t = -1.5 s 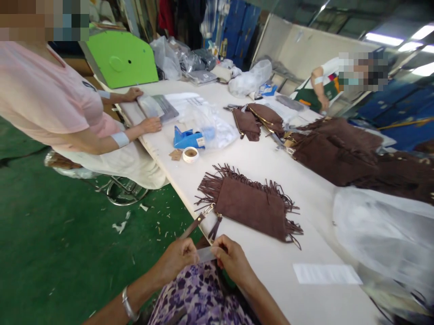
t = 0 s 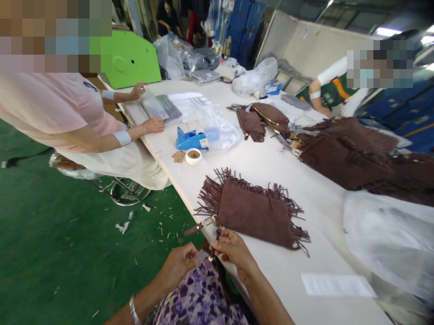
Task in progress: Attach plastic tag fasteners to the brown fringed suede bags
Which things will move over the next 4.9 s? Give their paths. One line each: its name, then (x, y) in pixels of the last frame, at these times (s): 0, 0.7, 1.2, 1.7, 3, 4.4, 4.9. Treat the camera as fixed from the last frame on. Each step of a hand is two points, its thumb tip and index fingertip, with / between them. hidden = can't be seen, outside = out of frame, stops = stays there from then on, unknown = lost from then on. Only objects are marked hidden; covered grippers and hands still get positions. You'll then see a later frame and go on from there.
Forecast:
brown fringed suede bag: (255, 213) (254, 213) (253, 214) (247, 222) (249, 220) (247, 221) (246, 222)
small clear plastic sleeve: (202, 256) (203, 259) (212, 254) (205, 260) (206, 260) (208, 258) (202, 266)
left hand: (199, 261)/(196, 263) (203, 264)/(199, 262) (216, 251)/(213, 254) (205, 254)/(202, 259) (209, 242)/(208, 247) (211, 242)/(212, 244) (212, 248)/(212, 251)
right hand: (213, 242)/(218, 236) (212, 239)/(220, 234) (219, 233)/(221, 241) (218, 253)/(212, 252) (219, 250)/(214, 246) (219, 245)/(216, 249) (218, 251)/(215, 253)

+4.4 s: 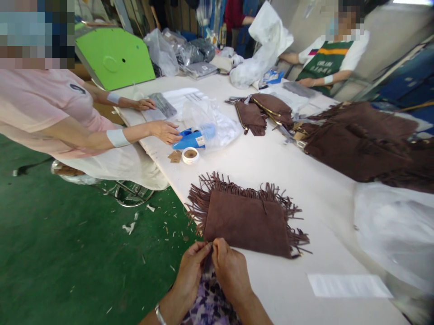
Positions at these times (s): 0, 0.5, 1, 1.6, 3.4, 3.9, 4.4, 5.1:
brown fringed suede bag: (247, 223) (246, 224) (246, 224) (246, 225) hidden hidden (256, 223) (246, 227)
small clear plastic sleeve: (207, 263) (202, 271) (203, 273) (207, 276) hidden hidden (216, 268) (204, 278)
thin plastic tag fastener: hidden hidden hidden hidden hidden hidden (353, 295) (207, 255)
left hand: (210, 246)/(211, 247) (211, 252)/(211, 255) (211, 253)/(211, 254) (210, 257)/(208, 258) unknown
right hand: (219, 248)/(215, 252) (218, 255)/(214, 256) (220, 260)/(216, 259) (217, 258)/(213, 264) unknown

